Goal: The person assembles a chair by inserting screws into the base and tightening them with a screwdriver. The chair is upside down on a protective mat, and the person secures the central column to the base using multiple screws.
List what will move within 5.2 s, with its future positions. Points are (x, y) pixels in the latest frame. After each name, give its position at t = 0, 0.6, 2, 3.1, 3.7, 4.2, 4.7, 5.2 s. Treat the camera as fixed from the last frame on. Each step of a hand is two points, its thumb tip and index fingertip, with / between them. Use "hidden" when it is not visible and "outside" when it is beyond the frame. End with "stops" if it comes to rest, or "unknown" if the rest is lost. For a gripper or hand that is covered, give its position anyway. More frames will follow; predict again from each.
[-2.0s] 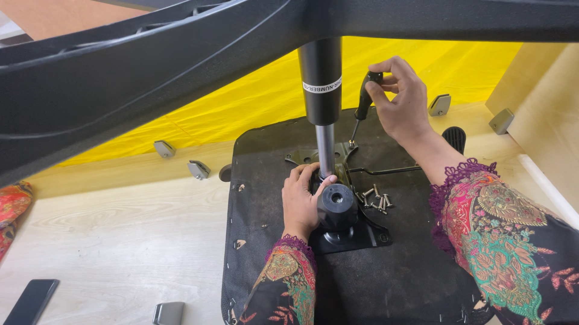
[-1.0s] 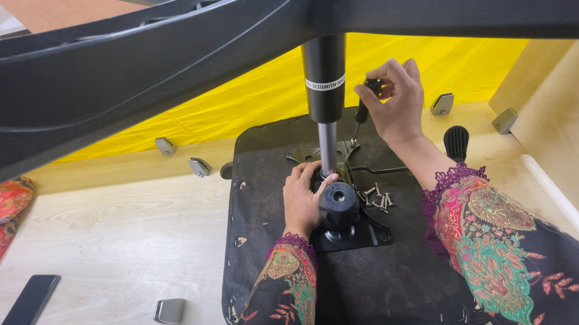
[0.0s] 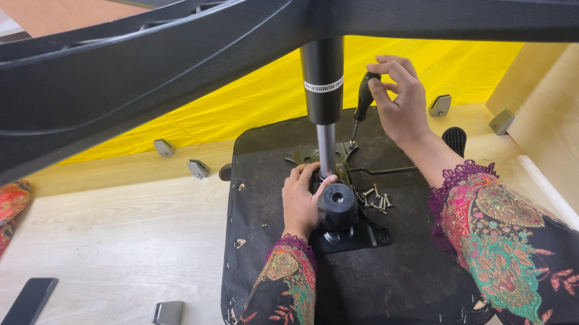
right hand: (372, 80)/(370, 70) (359, 83)/(368, 79) (365, 77)/(360, 67) (361, 79)/(363, 76) (363, 77)/(362, 73) (367, 78)/(372, 73) (359, 83)/(365, 77) (355, 81)/(356, 75)

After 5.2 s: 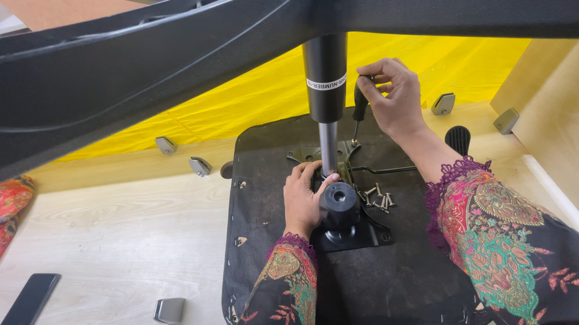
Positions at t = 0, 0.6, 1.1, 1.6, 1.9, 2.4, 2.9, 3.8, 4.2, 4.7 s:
right hand: (359, 79)/(360, 73) (365, 79)/(365, 75) (360, 85)/(372, 78) (364, 88)/(365, 84) (358, 91)/(374, 86) (368, 82)/(368, 79) (363, 86)/(368, 79) (377, 82)/(373, 77) (355, 91)/(365, 86) (370, 83)/(370, 79)

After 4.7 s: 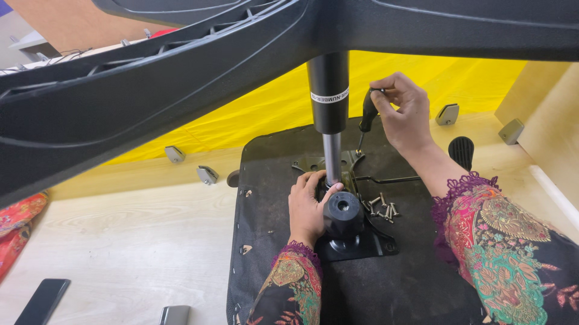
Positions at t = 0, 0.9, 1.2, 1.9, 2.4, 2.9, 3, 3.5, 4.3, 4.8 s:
right hand: (372, 94)/(372, 90) (371, 96)/(375, 95) (370, 97)/(379, 93) (364, 97)/(368, 96) (375, 89)/(370, 83) (363, 100)/(375, 96) (361, 102)/(375, 97) (368, 98)/(371, 95) (373, 95)/(373, 93) (364, 105)/(368, 96)

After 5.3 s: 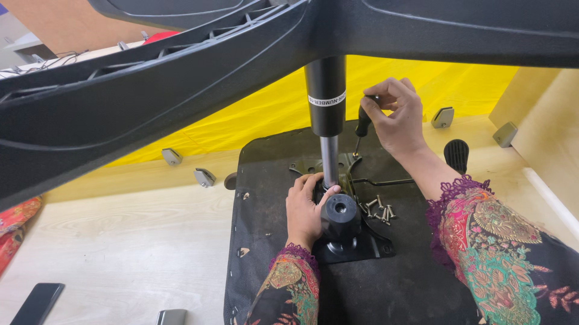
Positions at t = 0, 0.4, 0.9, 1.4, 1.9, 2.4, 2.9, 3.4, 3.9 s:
right hand: (364, 101)/(368, 97) (375, 94)/(378, 93) (367, 98)/(370, 96) (372, 97)/(369, 90) (362, 104)/(374, 100) (362, 103)/(366, 100) (366, 97)/(363, 92) (362, 104)/(368, 99) (370, 99)/(368, 98)

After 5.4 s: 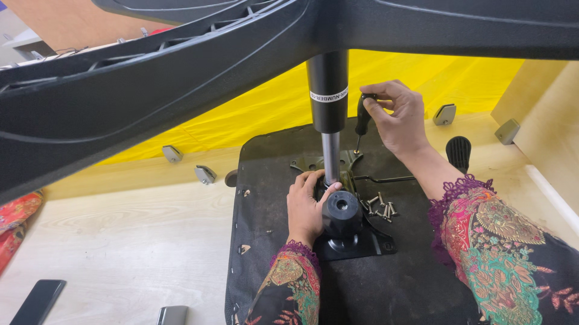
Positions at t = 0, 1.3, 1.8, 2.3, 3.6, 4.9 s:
right hand: (366, 100)/(363, 92) (363, 104)/(373, 99) (362, 104)/(366, 96) (367, 98)/(364, 92) (362, 101)/(365, 93) (359, 110)/(369, 99)

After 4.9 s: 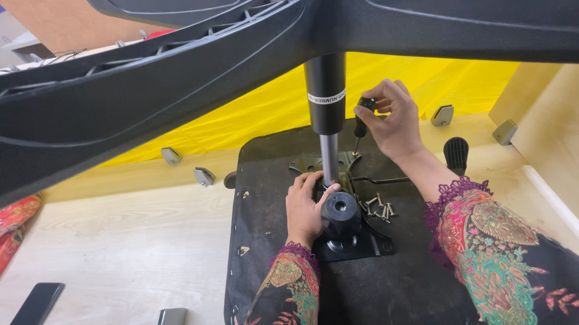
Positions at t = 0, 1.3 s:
black-handled screwdriver: (361, 125) (375, 120)
right hand: (358, 110)/(368, 99) (377, 109)/(384, 90)

